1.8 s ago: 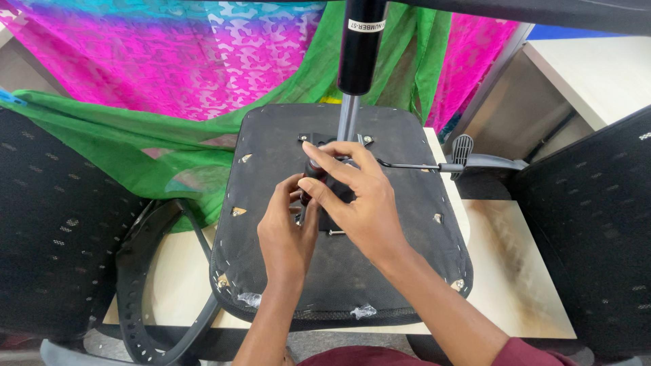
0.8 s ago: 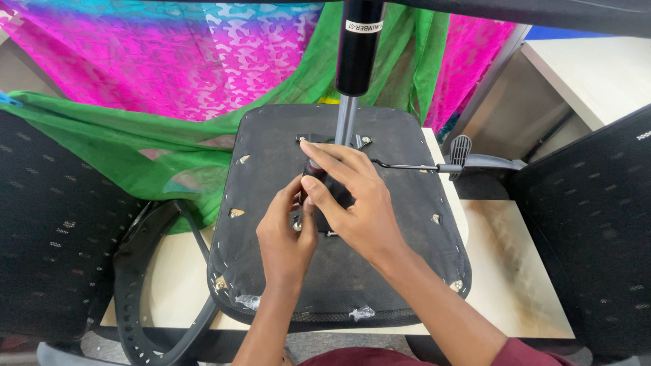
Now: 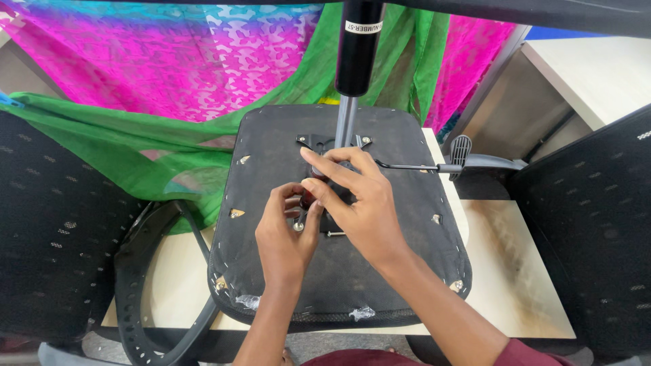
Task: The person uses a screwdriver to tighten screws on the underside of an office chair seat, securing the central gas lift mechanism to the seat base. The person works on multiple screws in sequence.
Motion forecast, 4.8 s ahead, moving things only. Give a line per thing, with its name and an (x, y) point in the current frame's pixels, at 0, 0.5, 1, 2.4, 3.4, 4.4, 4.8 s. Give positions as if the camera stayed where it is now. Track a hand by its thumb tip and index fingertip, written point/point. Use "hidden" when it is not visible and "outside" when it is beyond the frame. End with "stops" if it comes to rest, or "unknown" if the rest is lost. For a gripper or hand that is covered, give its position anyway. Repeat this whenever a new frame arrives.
left hand: (318, 199)/(301, 187) (318, 199)/(306, 180) (311, 197)/(301, 171) (318, 200)/(299, 173) (321, 196)/(302, 181) (320, 199)/(303, 178) (321, 196)/(304, 171)
right hand: (309, 188)/(307, 152) (312, 182)/(310, 148) (311, 180)/(307, 148) (308, 185)/(311, 138) (311, 183)/(313, 150) (311, 186)/(311, 150) (319, 172)/(311, 138)

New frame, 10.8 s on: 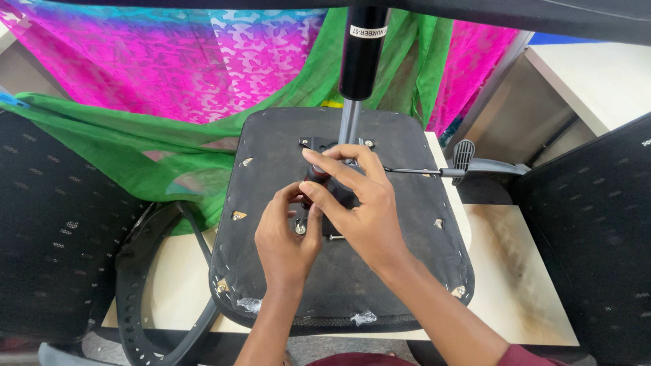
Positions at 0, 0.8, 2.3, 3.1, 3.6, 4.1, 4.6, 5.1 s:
left hand: (318, 201)/(303, 184) (317, 201)/(303, 177) (322, 204)/(304, 188) (323, 201)/(302, 177) (321, 199)/(302, 171) (319, 199)/(299, 171) (320, 201)/(298, 173) (324, 199)/(303, 176)
right hand: (309, 189)/(308, 154) (317, 182)/(316, 139) (308, 192)/(308, 158) (316, 179)/(316, 145) (324, 180)/(320, 139) (322, 178)/(320, 139) (320, 180)/(318, 140) (318, 178)/(314, 142)

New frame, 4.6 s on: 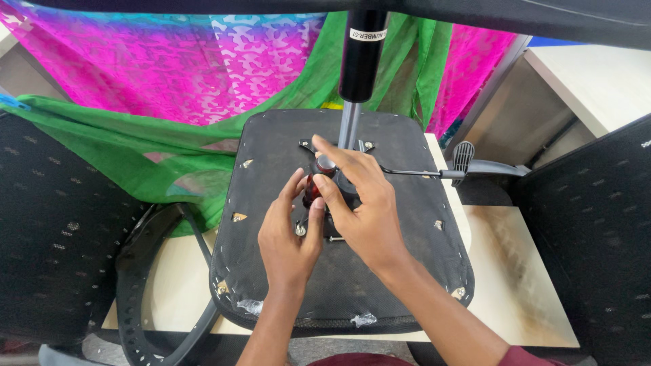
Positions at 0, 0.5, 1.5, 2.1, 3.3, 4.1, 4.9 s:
left hand: (321, 201)/(299, 173) (324, 199)/(303, 176) (322, 200)/(304, 182) (322, 201)/(304, 179) (321, 199)/(305, 177) (321, 201)/(304, 183) (312, 226)/(295, 208)

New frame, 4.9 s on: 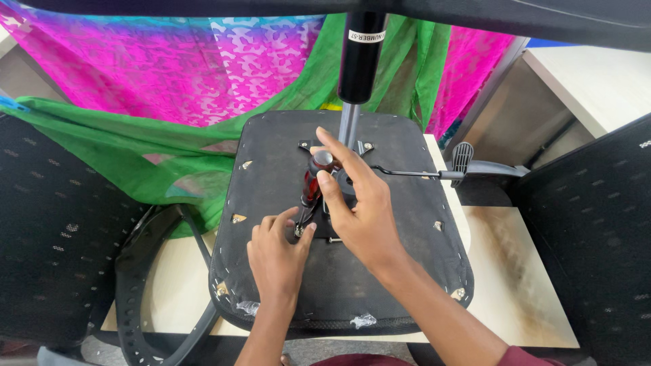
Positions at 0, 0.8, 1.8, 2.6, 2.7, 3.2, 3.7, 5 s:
left hand: (312, 226)/(295, 209) (307, 229)/(301, 227) stops
right hand: (322, 177)/(322, 136) (311, 178)/(310, 144) (318, 173)/(316, 142) (329, 172)/(331, 132) (326, 174)/(322, 139) (321, 177)/(316, 141) (320, 173)/(314, 142) (331, 171)/(322, 136)

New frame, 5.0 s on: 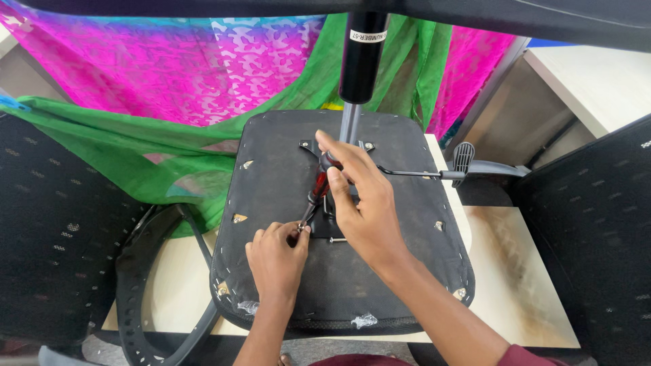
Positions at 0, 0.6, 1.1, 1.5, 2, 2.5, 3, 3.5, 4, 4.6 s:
red and black screwdriver: (319, 187) (350, 183) (353, 183) (355, 184) (371, 179) (419, 170) (431, 143) (407, 118) (392, 121) (375, 134)
silver screw: (302, 225) (300, 226) (305, 226) (300, 226) (305, 221) (334, 246) (336, 243) hidden hidden hidden
left hand: (306, 228)/(300, 226) (311, 225)/(297, 233) (308, 229)/(305, 224) (310, 227)/(298, 233) (314, 223)/(306, 220) (344, 253)/(336, 243) (335, 231)/(317, 212) (347, 235)/(303, 193) (347, 237)/(308, 196) (349, 234)/(309, 198)
right hand: (330, 171)/(321, 137) (367, 158)/(360, 137) (370, 160)/(361, 142) (372, 161)/(365, 143) (394, 154)/(404, 130) (454, 139)/(465, 122) (451, 101)/(469, 88) (421, 90)/(437, 86) (397, 98)/(412, 82) (393, 121)/(394, 115)

